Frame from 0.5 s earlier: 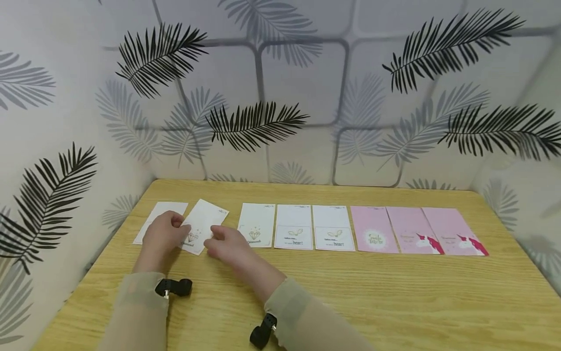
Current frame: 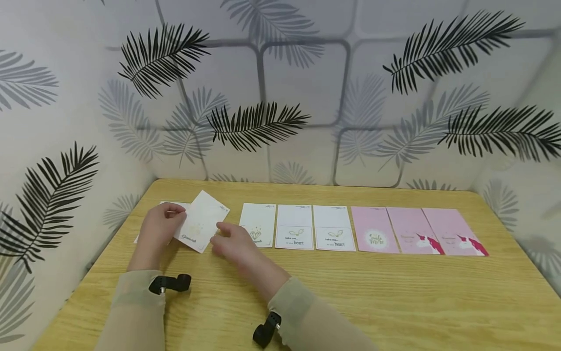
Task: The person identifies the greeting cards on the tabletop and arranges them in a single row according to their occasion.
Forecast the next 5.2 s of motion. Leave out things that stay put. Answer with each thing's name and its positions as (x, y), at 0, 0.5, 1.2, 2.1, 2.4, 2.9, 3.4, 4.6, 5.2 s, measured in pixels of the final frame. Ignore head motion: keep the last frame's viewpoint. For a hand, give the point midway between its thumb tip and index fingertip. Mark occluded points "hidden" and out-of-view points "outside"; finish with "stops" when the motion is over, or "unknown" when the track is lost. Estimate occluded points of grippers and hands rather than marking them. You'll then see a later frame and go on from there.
white greeting card with gold diamond: (202, 220) (205, 212) (219, 209) (221, 219) stops
left hand: (195, 209) (198, 203) (209, 205) (214, 217) (215, 221) (216, 223) (216, 224) (168, 213) (165, 226)
right hand: (220, 228) (222, 225) (237, 220) (234, 227) (234, 228) (232, 231) (229, 235) (213, 225) (209, 232)

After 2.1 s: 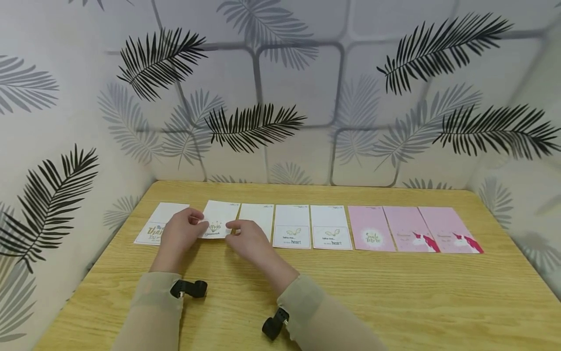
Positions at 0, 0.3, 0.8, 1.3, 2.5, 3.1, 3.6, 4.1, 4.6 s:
left hand: (213, 218) (214, 221) (215, 224) (215, 224) (167, 213) (164, 226) (166, 228) (160, 226) (153, 215)
right hand: (232, 227) (232, 228) (230, 231) (227, 234) (211, 225) (207, 232) (209, 231) (211, 230) (203, 229)

